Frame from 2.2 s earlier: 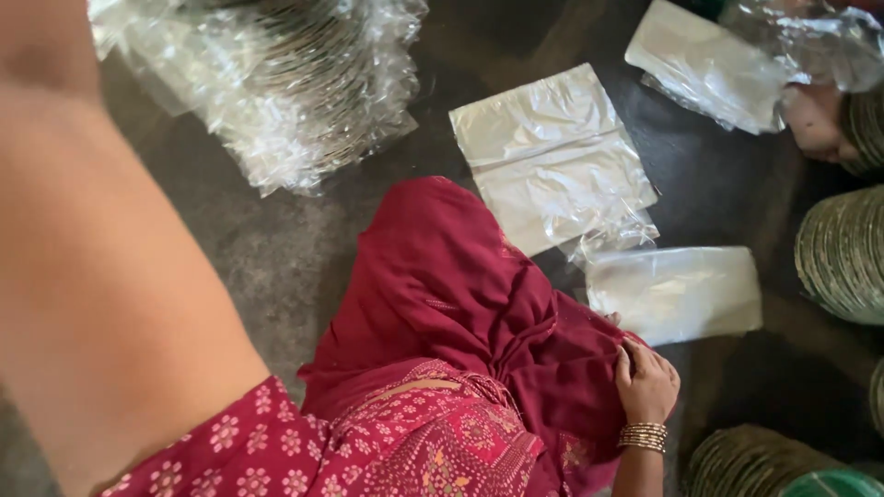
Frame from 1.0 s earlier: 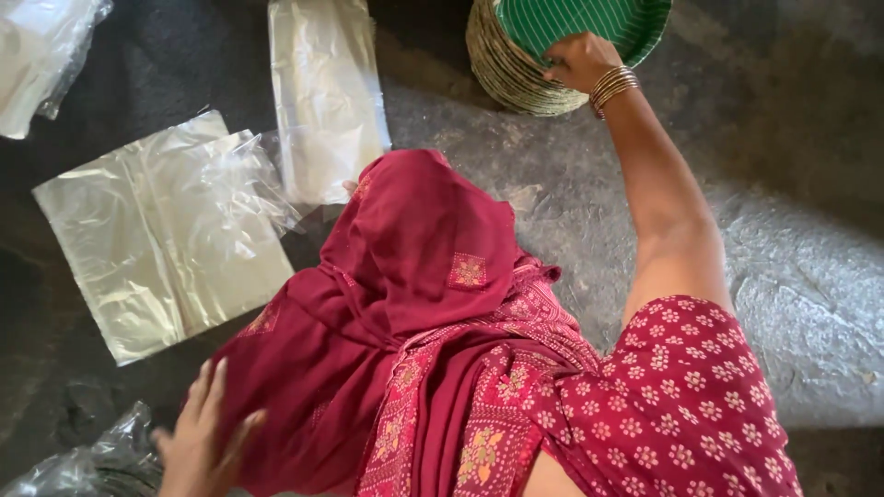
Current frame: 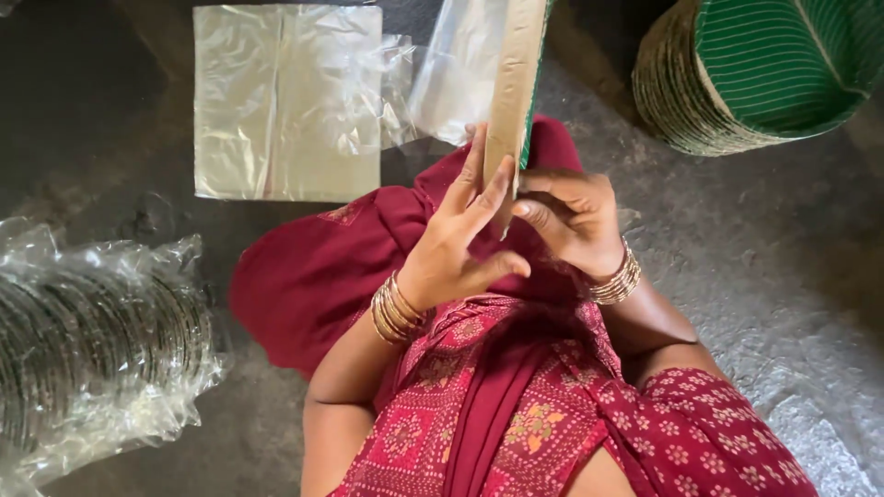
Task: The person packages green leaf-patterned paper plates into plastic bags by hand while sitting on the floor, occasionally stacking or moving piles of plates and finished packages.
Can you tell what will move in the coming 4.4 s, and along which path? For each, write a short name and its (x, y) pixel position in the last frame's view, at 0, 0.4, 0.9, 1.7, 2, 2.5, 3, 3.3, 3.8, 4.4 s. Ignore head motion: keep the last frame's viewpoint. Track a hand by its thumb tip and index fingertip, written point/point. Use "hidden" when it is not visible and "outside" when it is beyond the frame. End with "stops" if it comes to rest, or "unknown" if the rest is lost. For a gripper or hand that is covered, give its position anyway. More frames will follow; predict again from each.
bunch of green paper plates: (518, 97) (517, 108) (521, 109) (538, 120) (541, 165) (506, 174) (465, 95) (464, 85) (476, 100) (482, 45)
bunch of green paper plates: (787, 58) (787, 58) (787, 58) (787, 58) (787, 58) (784, 61) (771, 36) (594, 56) (625, 92) (510, 187)
green leaf-patterned paper plate: hidden hidden hidden (298, 88) (327, 86) outside stops
left hand: (536, 278)/(511, 159) (518, 235)/(513, 158) (523, 240)/(518, 155) (323, 188)/(268, 181) (307, 187)/(245, 164) (430, 213)/(398, 171) (429, 190)/(427, 148) (527, 218)/(480, 144) (497, 239)/(470, 177) (427, 212)/(416, 178)
right hand: (516, 206)/(511, 184) (528, 212)/(524, 181) (526, 211)/(523, 182) (499, 248)/(486, 235) (523, 282)/(520, 251) (726, 118)/(734, 105) (765, 60)/(768, 63) (560, 187)/(561, 165) (498, 221)/(493, 190) (550, 138)/(561, 96)

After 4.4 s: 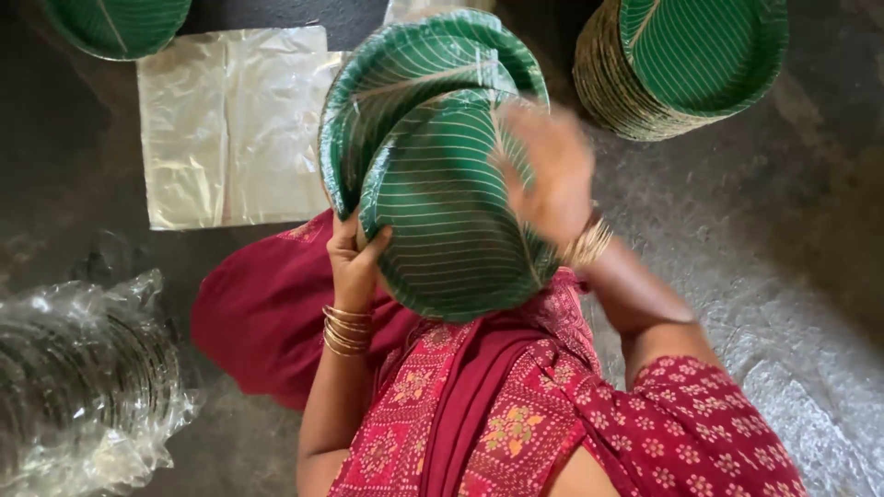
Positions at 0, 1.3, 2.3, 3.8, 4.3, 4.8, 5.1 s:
bunch of green paper plates: (428, 62) (409, 58) (409, 58) (425, 56) (379, 87) (310, 153) (307, 180)
bunch of green paper plates: (456, 207) (462, 209) (230, 108) (231, 69) (236, 82) (312, 134) (306, 160)
incomplete green paper plate: (407, 104) outside (770, 245) (759, 319) stops
bunch of green paper plates: (702, 47) (702, 47) (702, 47) (702, 47) (702, 47) (702, 47) (695, 13)
left hand: (388, 230)/(373, 198) (396, 223)/(388, 184) (282, 210)/(243, 207) (385, 186)/(342, 144) (389, 232)/(350, 178) (272, 249)/(240, 226) (271, 258)/(251, 233)
right hand: (497, 152)/(502, 112) outside (735, 184)/(731, 137) (425, 186)/(435, 168) (392, 239)/(389, 206) (591, 59)/(599, 38) (640, 62)/(652, 41)

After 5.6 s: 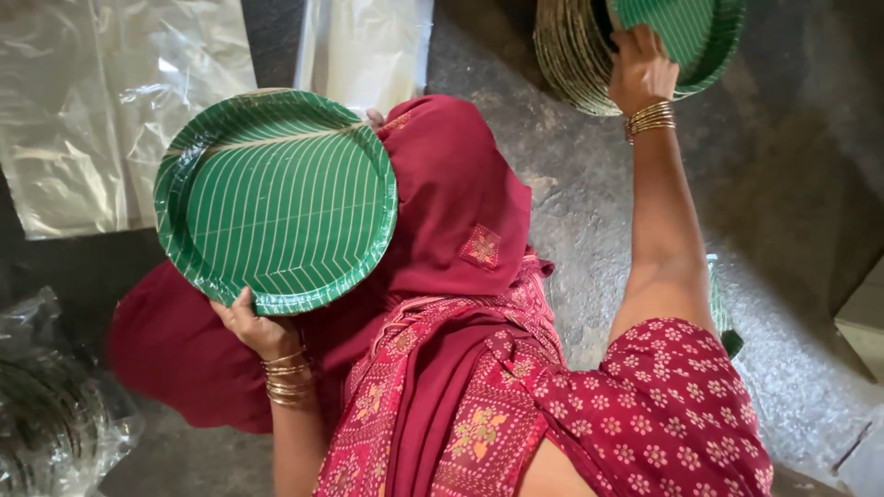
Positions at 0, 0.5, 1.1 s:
bunch of green paper plates: (275, 202) (277, 204) (386, 183)
bunch of green paper plates: (275, 202) (277, 204) (385, 184)
bunch of green paper plates: (670, 30) (670, 27) (682, 14)
left hand: (245, 294)/(218, 268) (244, 295)/(215, 269) (300, 248)/(291, 221)
right hand: (613, 60)/(613, 43) (607, 66)/(619, 30) (672, 38)/(669, 10)

